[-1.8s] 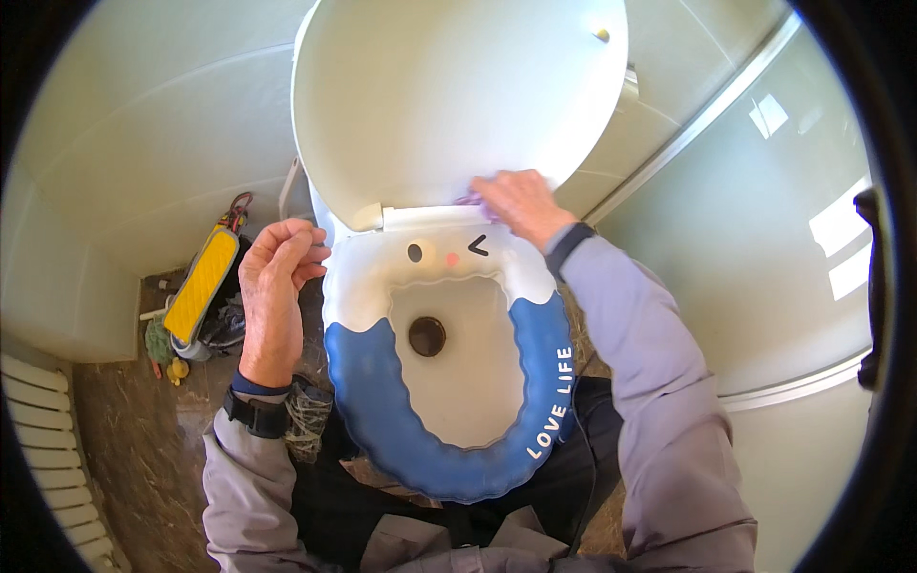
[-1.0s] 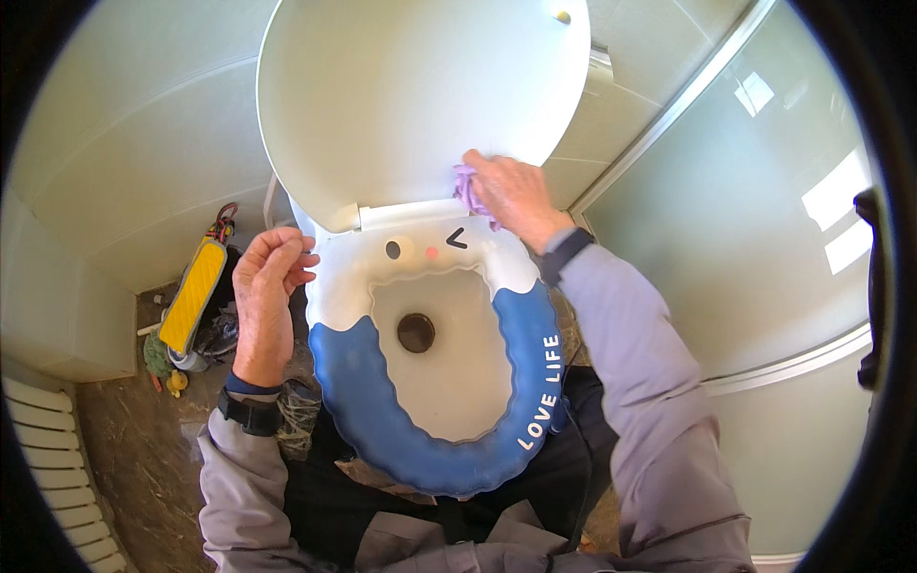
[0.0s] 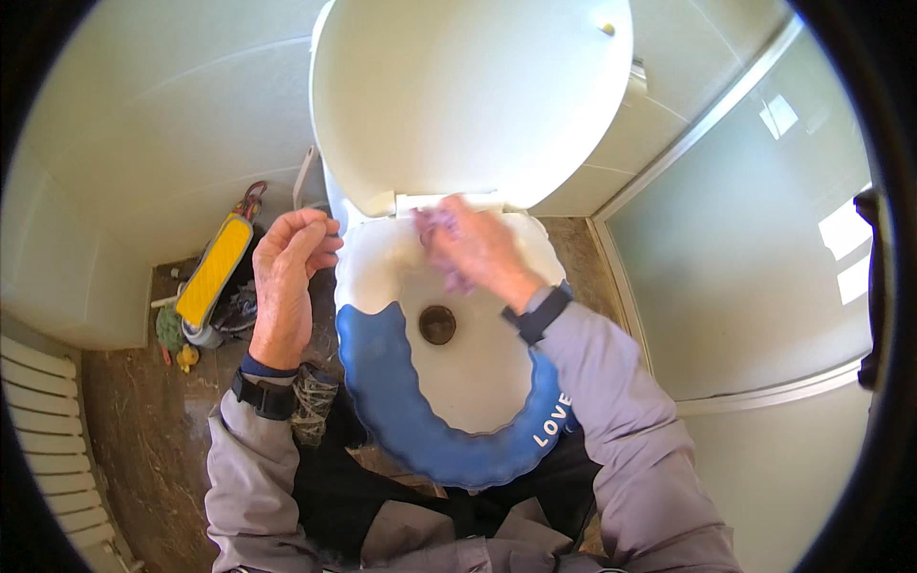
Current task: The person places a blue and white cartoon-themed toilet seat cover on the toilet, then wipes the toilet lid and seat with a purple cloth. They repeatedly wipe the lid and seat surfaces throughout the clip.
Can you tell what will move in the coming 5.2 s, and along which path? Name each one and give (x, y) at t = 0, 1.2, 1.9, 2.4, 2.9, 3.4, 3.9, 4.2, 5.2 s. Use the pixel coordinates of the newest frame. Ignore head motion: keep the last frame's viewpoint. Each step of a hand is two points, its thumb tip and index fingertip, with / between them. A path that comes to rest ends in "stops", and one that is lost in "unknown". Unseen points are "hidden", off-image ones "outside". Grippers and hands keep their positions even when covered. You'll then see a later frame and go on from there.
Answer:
purple cloth: (437, 236) (359, 240) (251, 127) (456, 137) (489, 202) (465, 201) (457, 200) (442, 214) (531, 239)
left hand: (313, 222)/(321, 217) (354, 221)/(346, 202) (245, 81)/(250, 60) (461, 121)/(456, 93) (464, 208)/(483, 192) (440, 210)/(463, 196) (436, 216)/(462, 194) (430, 222)/(450, 205) (412, 264)/(401, 224)
right hand: (441, 230)/(445, 227) (559, 244)/(558, 215) (605, 276)/(596, 255) (598, 289)/(597, 266) (567, 307)/(569, 286) (562, 309)/(560, 292) (541, 311)/(541, 292) (540, 312)/(540, 295) (529, 222)/(532, 214)

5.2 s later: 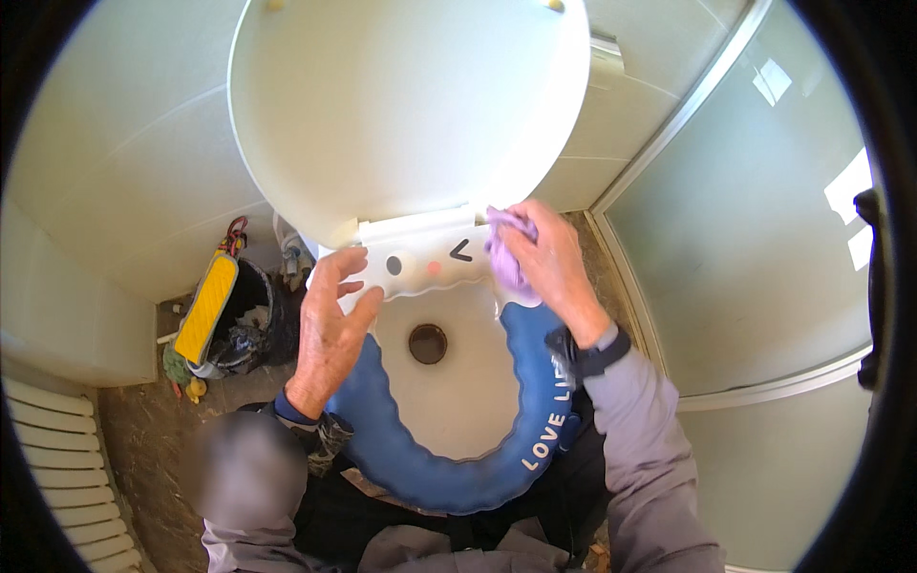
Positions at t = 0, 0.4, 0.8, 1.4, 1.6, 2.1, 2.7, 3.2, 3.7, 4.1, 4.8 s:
purple cloth: (507, 252) (483, 201) (505, 226) (537, 265) (485, 208) (461, 193) (485, 216) (456, 237) (476, 226) (394, 239) (369, 229)
left hand: (377, 295)/(363, 255) (326, 287)/(322, 267) (330, 287)/(330, 271) (340, 284)/(344, 275) (352, 284)/(358, 275) (339, 288)/(343, 277) (330, 293)/(334, 280) (302, 302)/(309, 290) (288, 308)/(295, 296) (294, 307)/(300, 294) (286, 296)/(291, 283)
right hand: (503, 234)/(507, 224) (495, 217)/(491, 212) (489, 204)/(485, 199) (523, 235)/(516, 230) (504, 210)/(498, 207) (485, 207)/(471, 197) (475, 203)/(477, 195) (430, 198)/(443, 196) (464, 194)/(473, 187) (387, 211)/(389, 205) (359, 219)/(358, 208)

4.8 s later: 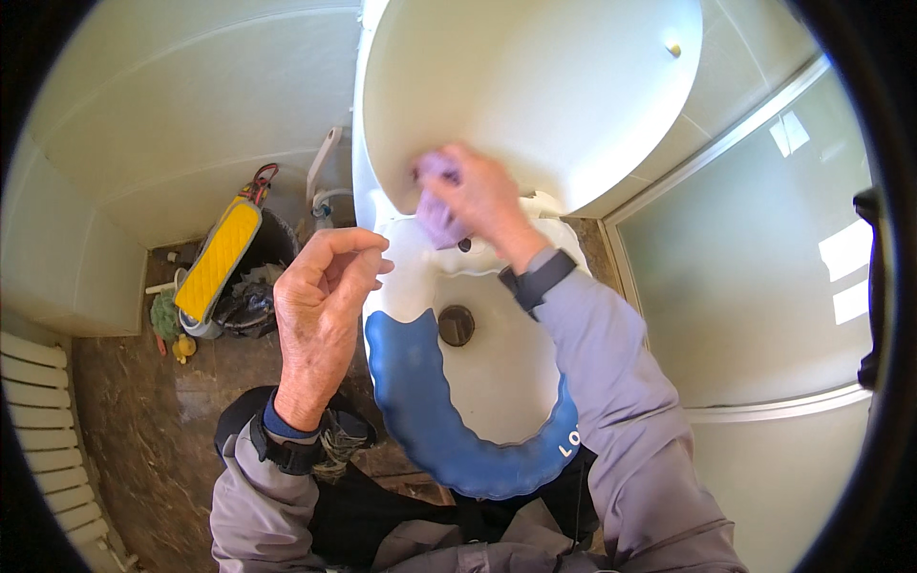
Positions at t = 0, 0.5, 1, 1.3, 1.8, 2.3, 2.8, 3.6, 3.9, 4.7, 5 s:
purple cloth: (437, 201) (472, 225) (449, 236) (410, 285) (408, 263) (413, 281) (476, 208) (413, 230) (430, 293) (432, 253) (439, 253)
right hand: (429, 188)/(429, 177) (458, 205)/(455, 191) (432, 219)/(432, 212) (408, 267)/(404, 265) (421, 256)/(414, 242) (410, 289)/(416, 246) (500, 201)/(503, 189) (420, 241)/(413, 226) (440, 268)/(433, 240) (515, 199)/(515, 206) (535, 170)/(525, 172)

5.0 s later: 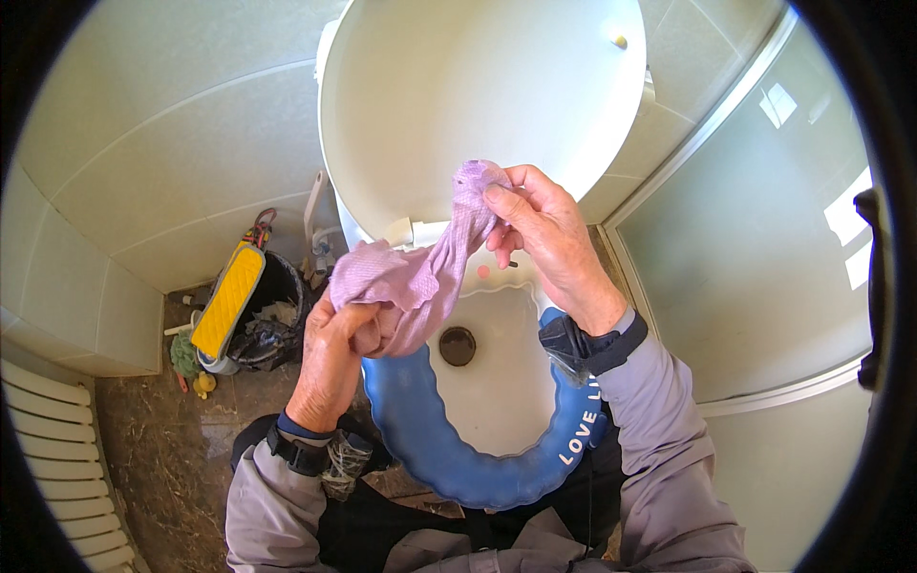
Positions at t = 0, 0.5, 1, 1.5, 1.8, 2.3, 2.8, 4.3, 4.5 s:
purple cloth: (413, 279) (446, 278) (436, 286) (434, 288) (436, 287) (437, 278) stops
left hand: (371, 304)/(383, 276) (445, 324)/(448, 301) (440, 299)/(441, 292) stops
right hand: (490, 191)/(484, 194) (439, 184)/(445, 181) (404, 233)/(404, 225) (411, 238)/(401, 227) (428, 236)/(410, 226) (431, 220)/(429, 213) (430, 228)/(431, 220) (444, 213)/(442, 207) (449, 220)/(446, 213)

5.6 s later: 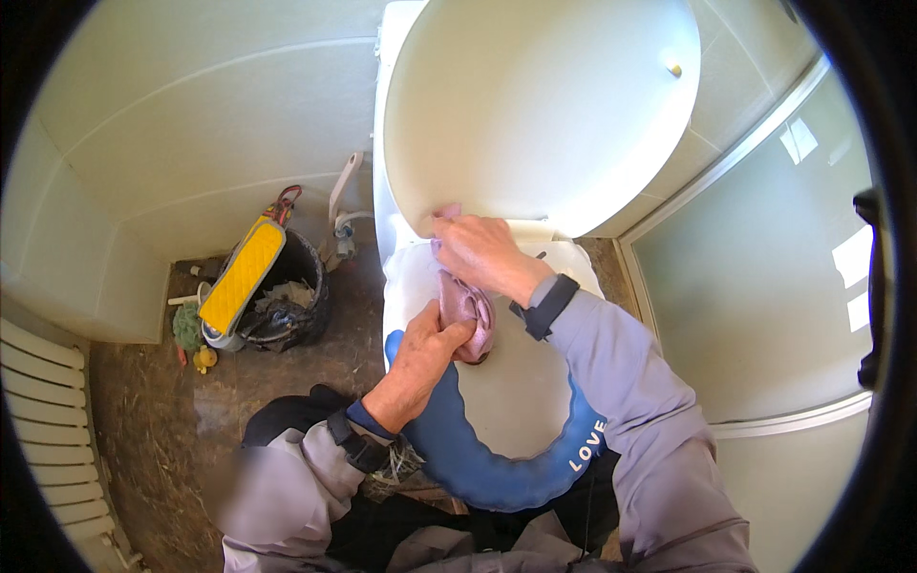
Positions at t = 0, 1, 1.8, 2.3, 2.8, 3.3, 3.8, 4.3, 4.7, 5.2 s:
purple cloth: (463, 298) (451, 289) (451, 290) (466, 308) (457, 290) (460, 242) (562, 264) (417, 271) (438, 259) (450, 375)
left hand: (470, 320)/(474, 311) (460, 303)/(463, 290) (455, 306)/(461, 289) (477, 322)/(469, 299) (465, 299)/(476, 285) (429, 283)/(428, 273) (426, 287)/(422, 272) (413, 278)/(413, 269) (376, 281)/(381, 274) (341, 268)/(346, 259)
right hand: (447, 237)/(448, 233) (423, 225)/(430, 224) (424, 223)/(428, 219) (484, 303)/(478, 301) (475, 321)/(450, 279) (475, 251)/(464, 231) (560, 239)/(567, 236) (416, 261)/(415, 257) (439, 253)/(442, 244) (447, 379)/(434, 368)

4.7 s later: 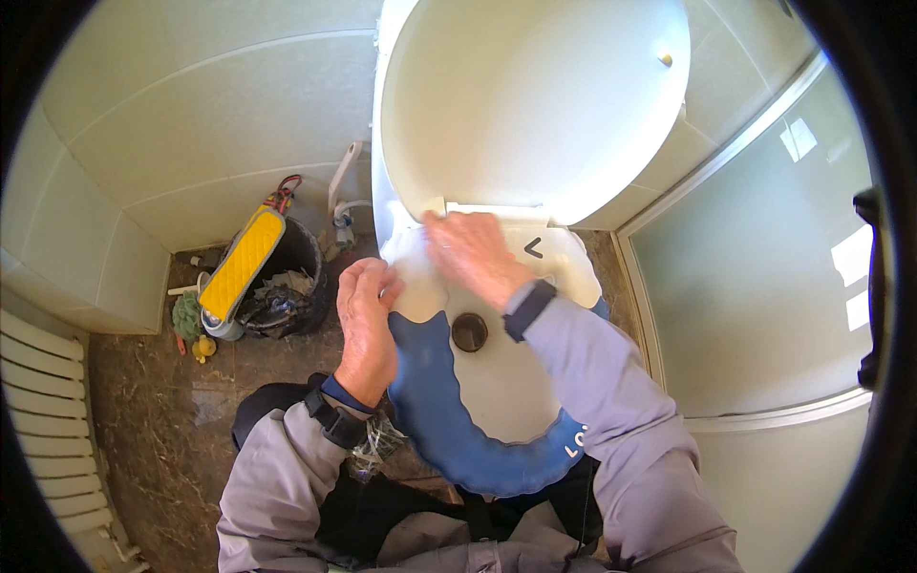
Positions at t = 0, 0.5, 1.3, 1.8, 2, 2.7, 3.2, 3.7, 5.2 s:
purple cloth: (434, 246) (443, 358) (809, 395) (662, 363) (650, 332) (664, 323) (657, 321) (649, 320) (643, 152)
white toilet lid: (532, 100) (532, 100) (532, 100) (532, 100) (532, 100) (517, 75) (514, 74) (518, 73) (550, 93)
left hand: (372, 265)/(377, 259) (337, 253)/(343, 245) (369, 239)/(364, 217) (332, 179)/(322, 143) (339, 139)/(312, 113) (381, 62)/(366, 42) (370, 60)/(357, 38) (360, 84)/(345, 59) (384, 80)/(372, 56)
right hand: (434, 240)/(438, 231) (439, 361)/(428, 351) (812, 385)/(811, 362) (676, 345)/(668, 326) (674, 309)/(663, 292) (696, 306)/(677, 290) (686, 300)/(668, 285) (677, 297)/(661, 281) (642, 175)/(646, 154)

